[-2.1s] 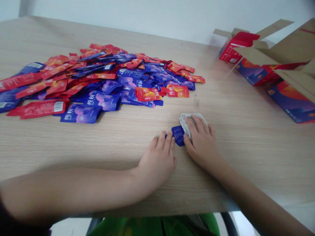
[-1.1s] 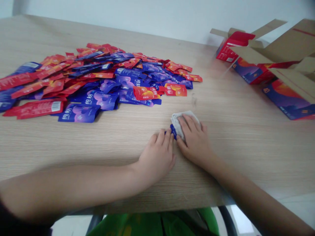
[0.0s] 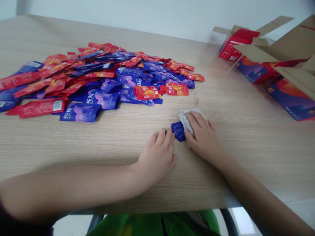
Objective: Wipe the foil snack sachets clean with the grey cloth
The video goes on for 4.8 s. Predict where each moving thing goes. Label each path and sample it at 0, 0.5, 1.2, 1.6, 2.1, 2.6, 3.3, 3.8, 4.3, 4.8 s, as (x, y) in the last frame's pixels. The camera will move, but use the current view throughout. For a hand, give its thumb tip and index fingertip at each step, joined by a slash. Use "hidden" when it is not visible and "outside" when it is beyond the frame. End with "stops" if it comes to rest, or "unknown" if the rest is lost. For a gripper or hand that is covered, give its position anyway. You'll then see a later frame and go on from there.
grey cloth: (192, 121) (195, 121) (184, 122) (187, 121) (178, 125) (181, 123) (188, 122) (179, 124) (191, 120) (197, 119)
blue foil sachet: (183, 130) (184, 129) (179, 128) (180, 128) (189, 126) (186, 125) (181, 127) (189, 126) (182, 127) (185, 127)
right hand: (185, 131)/(185, 115) (188, 128)/(189, 114) (178, 135)/(177, 118) (180, 134)/(181, 117) (176, 138)/(174, 120) (179, 135)/(177, 119) (179, 134)/(181, 117) (176, 138)/(174, 121) (184, 130)/(184, 115) (189, 127)/(191, 112)

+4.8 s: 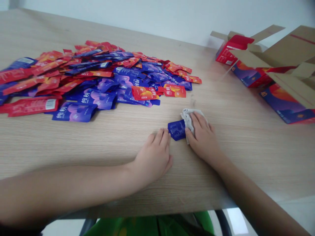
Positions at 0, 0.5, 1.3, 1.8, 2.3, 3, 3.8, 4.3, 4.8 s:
grey cloth: (193, 121) (191, 122) (192, 120) (193, 119) (190, 120) (189, 125) (175, 126) stops
right hand: (185, 129)/(188, 114) (182, 132)/(185, 116) (185, 128)/(186, 114) (184, 128)/(188, 113) (183, 128)/(186, 114) (182, 134)/(183, 119) (170, 140)/(168, 124) stops

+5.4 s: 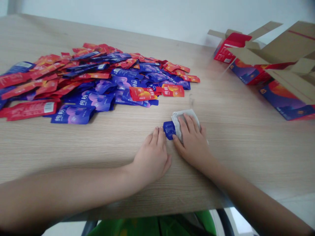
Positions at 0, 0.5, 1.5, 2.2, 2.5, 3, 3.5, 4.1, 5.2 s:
grey cloth: (185, 123) (201, 116) (178, 123) (173, 126) (184, 121) (176, 124) (174, 125) (186, 120) (173, 126)
blue foil sachet: (176, 128) (179, 127) (174, 127) (184, 126) (176, 127) (181, 125) (183, 125) (177, 127) (184, 125)
right hand: (174, 135)/(178, 119) (202, 119)/(197, 109) (174, 135)/(173, 119) (171, 139)/(169, 121) (177, 133)/(178, 116) (171, 138)/(171, 120) (170, 138)/(169, 121) (179, 129)/(181, 115) (170, 140)/(168, 123)

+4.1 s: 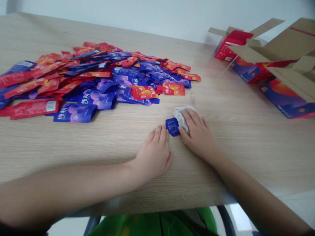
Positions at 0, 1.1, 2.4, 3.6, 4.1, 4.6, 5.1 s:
grey cloth: (187, 118) (174, 124) (174, 123) (175, 123) (175, 123) (185, 118) (190, 117)
blue foil sachet: (178, 125) (185, 124) (184, 123) (184, 123) (184, 123) (177, 125) (180, 125)
right hand: (180, 128)/(181, 113) (171, 138)/(169, 121) (173, 137)/(170, 120) (172, 138)/(170, 121) (173, 137)/(171, 120) (179, 131)/(180, 114) (182, 127)/(185, 112)

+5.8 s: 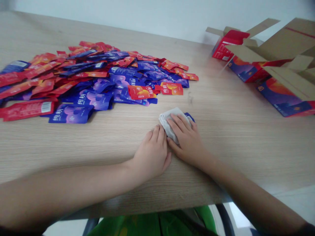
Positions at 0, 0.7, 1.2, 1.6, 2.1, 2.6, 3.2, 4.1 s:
grey cloth: (173, 123) (187, 117) (185, 117) (185, 117) (182, 117) (188, 116) (184, 117) (173, 123)
blue foil sachet: (183, 123) (177, 124) (176, 124) (176, 125) (175, 124) (177, 122) (177, 124) (182, 122)
right hand: (169, 138)/(168, 120) (180, 128)/(181, 113) (180, 127)/(180, 113) (179, 127)/(180, 113) (175, 130)/(174, 116) (184, 124)/(185, 110) (183, 128)/(180, 113) (172, 137)/(169, 120)

